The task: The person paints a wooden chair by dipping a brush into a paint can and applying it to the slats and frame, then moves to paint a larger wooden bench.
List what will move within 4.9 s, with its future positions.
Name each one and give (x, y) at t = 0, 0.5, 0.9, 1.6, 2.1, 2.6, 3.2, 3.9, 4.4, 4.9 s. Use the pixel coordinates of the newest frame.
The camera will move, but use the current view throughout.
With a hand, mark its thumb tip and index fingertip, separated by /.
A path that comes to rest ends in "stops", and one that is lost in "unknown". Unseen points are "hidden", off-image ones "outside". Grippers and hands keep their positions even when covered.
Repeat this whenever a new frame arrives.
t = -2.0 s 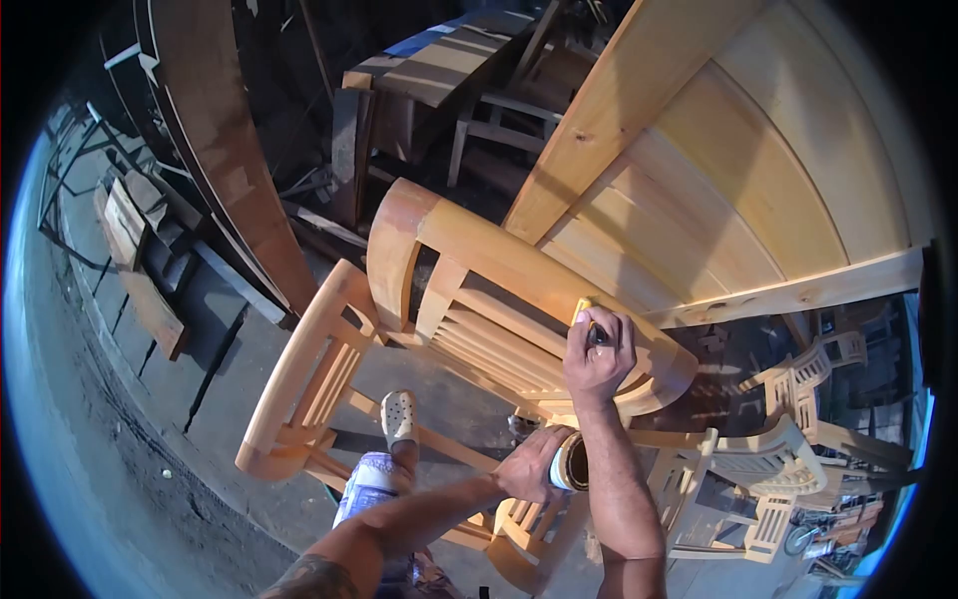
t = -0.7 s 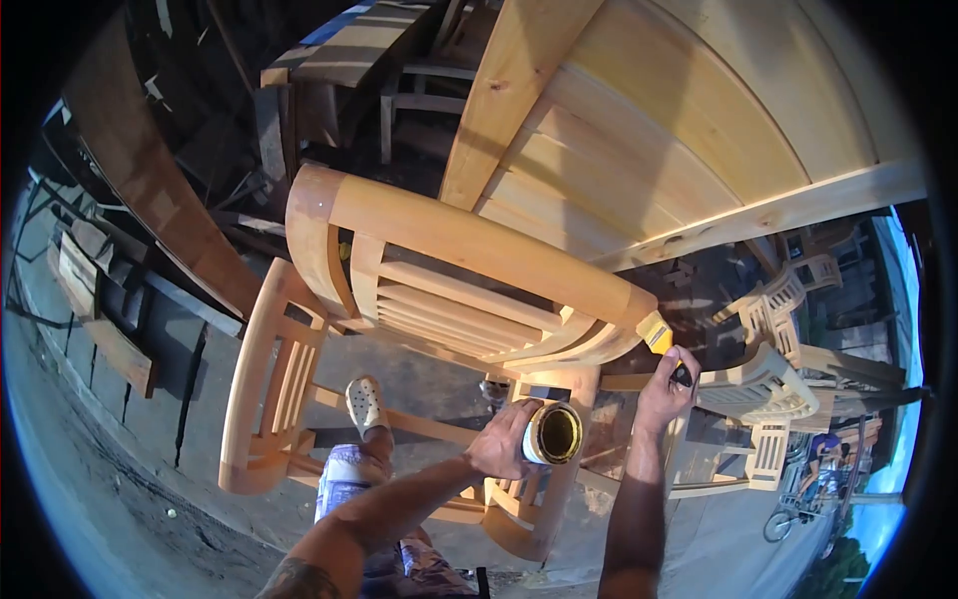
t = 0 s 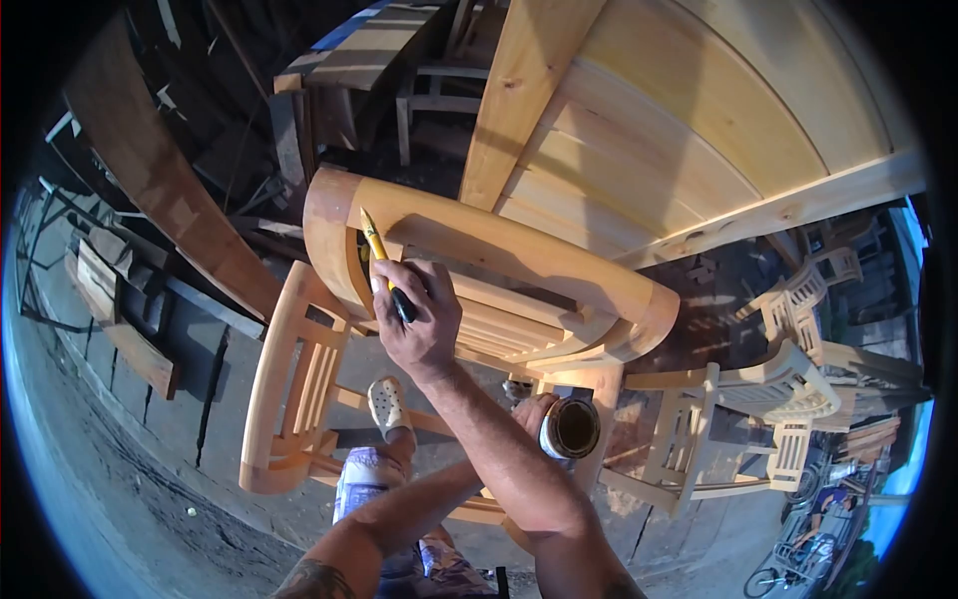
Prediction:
yellow paintbrush with black handle tip: (380, 256) (446, 278) (631, 317) (595, 224) (717, 261) (728, 344) (636, 437) (636, 439) (633, 439) (654, 388)
small open paint can: (569, 428) (578, 429) (584, 442) (590, 450) (590, 452) (591, 450) (568, 421) (572, 419) (574, 416) (566, 406)
left hand: (562, 449)/(557, 394) (569, 453)/(565, 394) (578, 471)/(575, 410) (582, 477)/(585, 418) (581, 474)/(590, 422) (582, 475)/(591, 421) (567, 444)/(565, 390) (570, 440)/(566, 388) (574, 436)/(571, 387) (572, 433)/(558, 376)
right hand: (383, 282)/(386, 261) (448, 297)/(457, 280) (655, 328)/(655, 320) (602, 202)/(613, 215) (735, 242)/(736, 256) (750, 352)/(744, 355) (650, 444)/(658, 437) (658, 441)/(662, 437) (666, 442)/(661, 442) (667, 423)/(665, 416)

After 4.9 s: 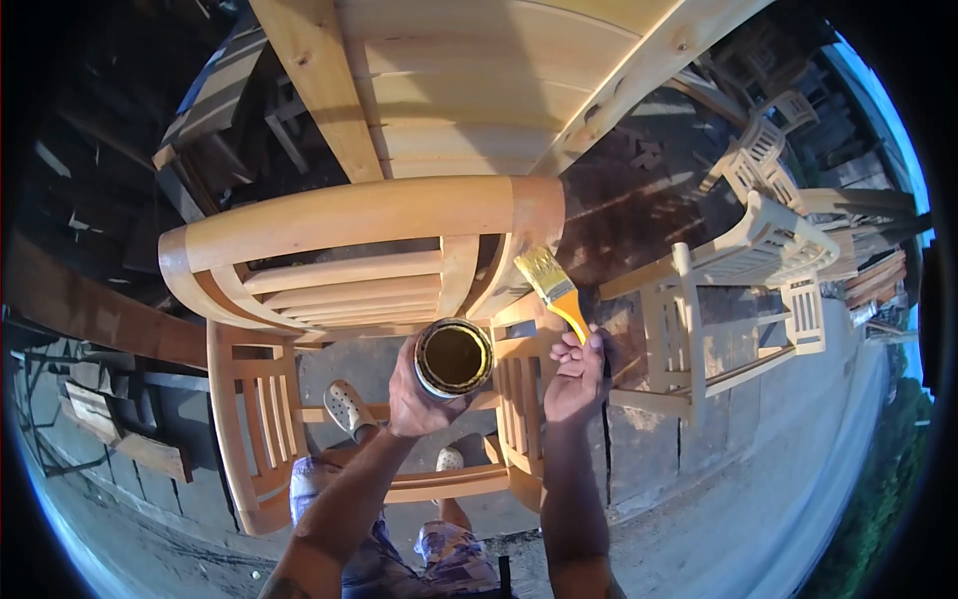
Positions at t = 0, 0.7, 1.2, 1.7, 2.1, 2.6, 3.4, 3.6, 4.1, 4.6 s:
yellow paintbrush with black handle tip: (563, 301) (536, 309) (550, 243) (521, 345) (486, 349) (484, 343) (487, 335) (487, 337) stops
small open paint can: (452, 359) (443, 353) (436, 348) (423, 357) (393, 373) (394, 381) (405, 386) (407, 387) (415, 388) (418, 388)
left hand: (477, 388)/(425, 329) (471, 385)/(414, 325) (465, 381)/(404, 323) (453, 388)/(393, 334) (428, 409)/(398, 362) (430, 418)/(402, 368) (438, 420)/(412, 371) (440, 423)/(412, 372) stops
right hand: (596, 340)/(593, 332) (550, 318)/(549, 311) (556, 267)/(573, 264) (517, 373)/(526, 366) (491, 359)/(493, 356) (486, 353)/(489, 350) stops

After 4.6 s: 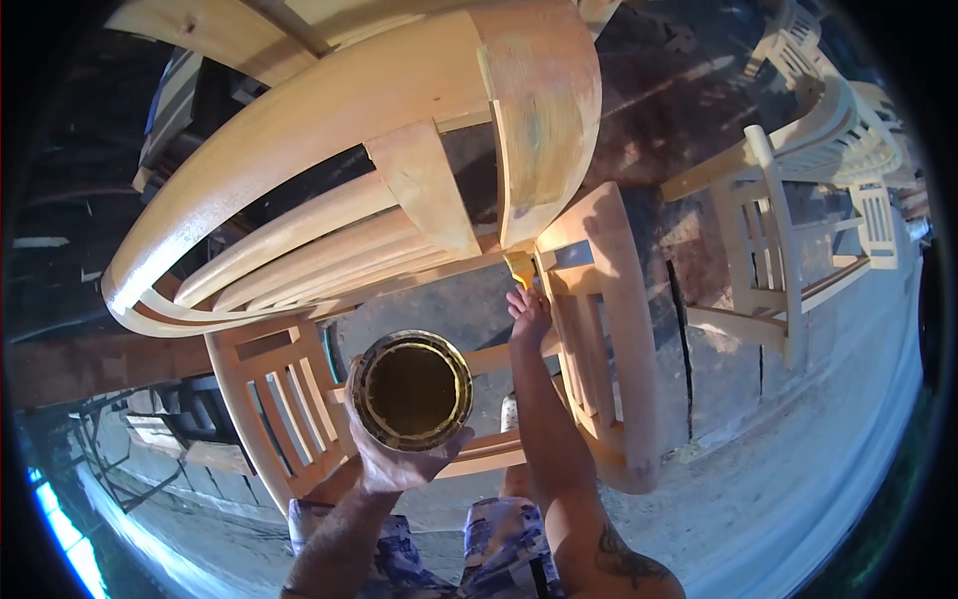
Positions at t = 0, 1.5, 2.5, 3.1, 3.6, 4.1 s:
yellow paintbrush with black handle tip: (524, 276) (574, 271) (527, 253) (541, 252) (519, 275) (532, 251)
small open paint can: (412, 391) (429, 391) (435, 389) (433, 396) (435, 394) (428, 387)
left hand: (464, 438)/(395, 361) (482, 436)/(418, 363) (484, 434)/(401, 358) (482, 435)/(395, 359) (479, 438)/(413, 363) (481, 431)/(381, 354)
right hand: (531, 287)/(529, 284) (601, 327)/(589, 291) (546, 269)/(537, 266) (567, 297)/(556, 274) (527, 286)/(526, 282) (550, 270)/(544, 265)

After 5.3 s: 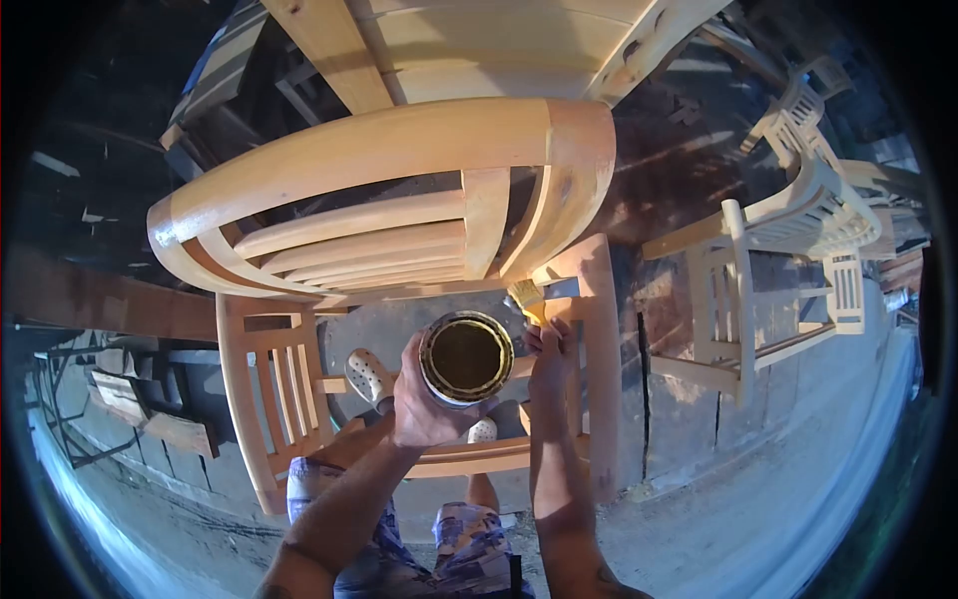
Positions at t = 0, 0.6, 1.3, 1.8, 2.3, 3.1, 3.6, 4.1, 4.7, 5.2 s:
yellow paintbrush with black handle tip: (534, 310) (497, 381) (591, 377) (575, 400) (607, 359) (627, 245) (628, 235) (638, 257) (558, 280) (576, 262)
small open paint can: (465, 359) (491, 373) (490, 369) (491, 366) (496, 369) (489, 354) (485, 350) (488, 346) (483, 351) (472, 344)
left hand: (495, 401)/(434, 330) (497, 407)/(455, 333) (499, 403)/(454, 331) (504, 405)/(455, 328) (506, 396)/(469, 331) (510, 387)/(464, 316) (509, 389)/(453, 313) (513, 379)/(462, 309) (508, 383)/(457, 314) (496, 377)/(439, 307)
right hand: (547, 327)/(550, 319) (503, 394)/(509, 377) (636, 371)/(633, 362) (609, 430)/(613, 411) (659, 371)/(653, 351) (633, 309)/(640, 283) (633, 296)/(630, 276) (643, 327)/(649, 299) (558, 310)/(560, 303) (577, 295)/(584, 290)

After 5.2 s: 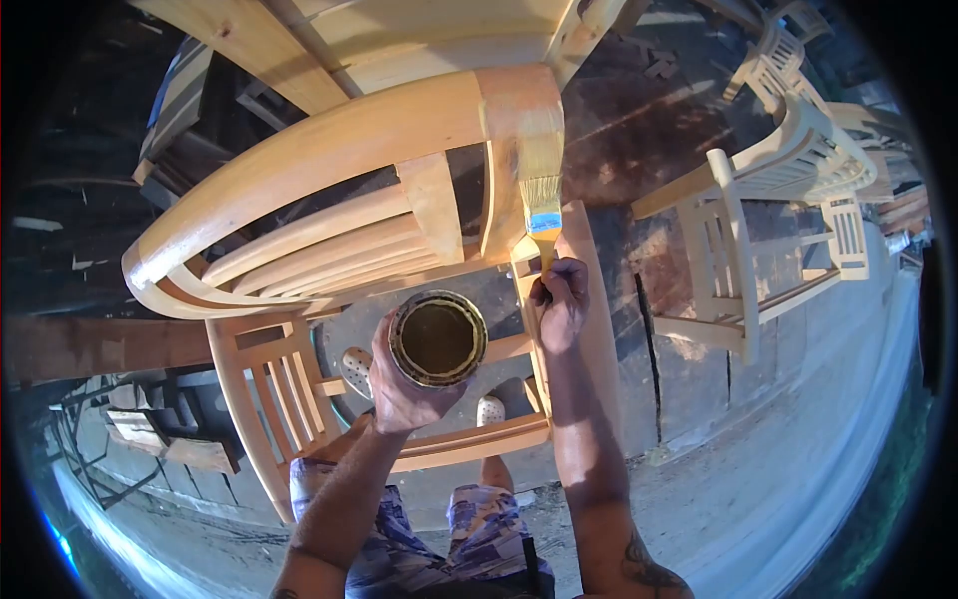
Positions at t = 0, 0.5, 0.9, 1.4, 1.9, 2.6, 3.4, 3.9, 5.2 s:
yellow paintbrush with black handle tip: (545, 237) (509, 302) (507, 267) (523, 255) (556, 264) (508, 278) (512, 264) (569, 222) (646, 453)
small open paint can: (437, 340) (433, 339) (436, 344) (440, 339) (435, 344) (434, 348) (432, 342) (439, 341) outside
left hand: (468, 371)/(397, 308) (467, 373)/(397, 309) (467, 377)/(402, 313) (470, 370)/(401, 307) (468, 376)/(395, 309) (468, 378)/(398, 313) (467, 377)/(387, 312) (471, 380)/(398, 308) outside/(370, 593)
right hand: (550, 272)/(557, 265) (506, 321)/(507, 319) (506, 275)/(499, 279) (530, 267)/(521, 269) (560, 297)/(544, 285) (507, 293)/(500, 292) (517, 275)/(509, 280) (604, 251)/(589, 247) (654, 471)/(645, 454)

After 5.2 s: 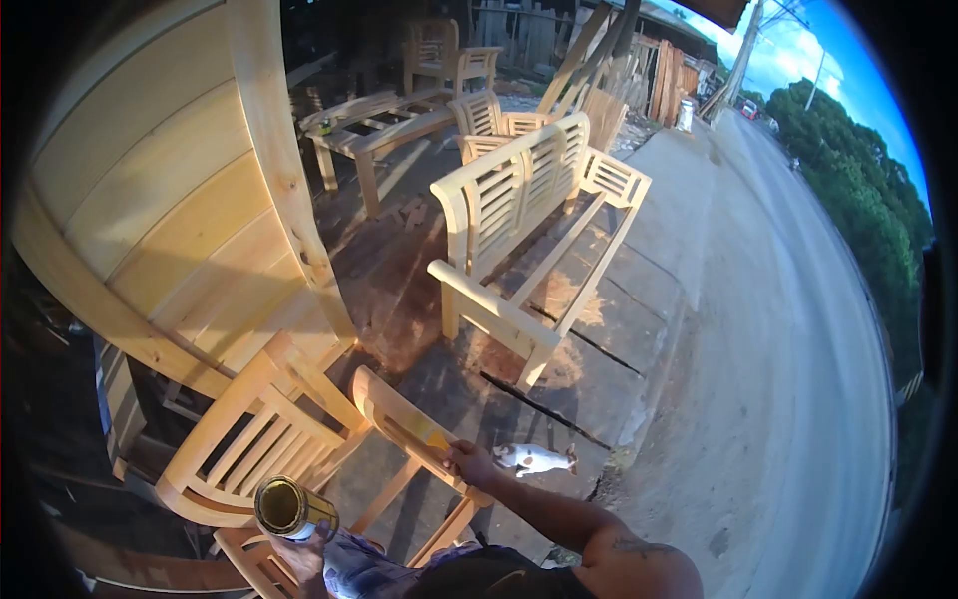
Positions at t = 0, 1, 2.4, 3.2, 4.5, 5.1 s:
yellow paintbrush with black handle tip: (439, 445) (393, 444) (459, 523) (633, 472) (726, 300) (699, 230)
small open paint can: (293, 511) (282, 574) outside (542, 545) (672, 305) (680, 240)
left hand: (328, 523)/(277, 499) (323, 580)/(252, 572) outside (573, 561)/(524, 541) (680, 328)/(663, 286) (690, 257)/(671, 228)
right hand: (449, 449)/(446, 447) (413, 449)/(411, 453) (473, 533)/(474, 534) (635, 484)/(633, 487) (744, 312)/(736, 303) (715, 227)/(709, 230)

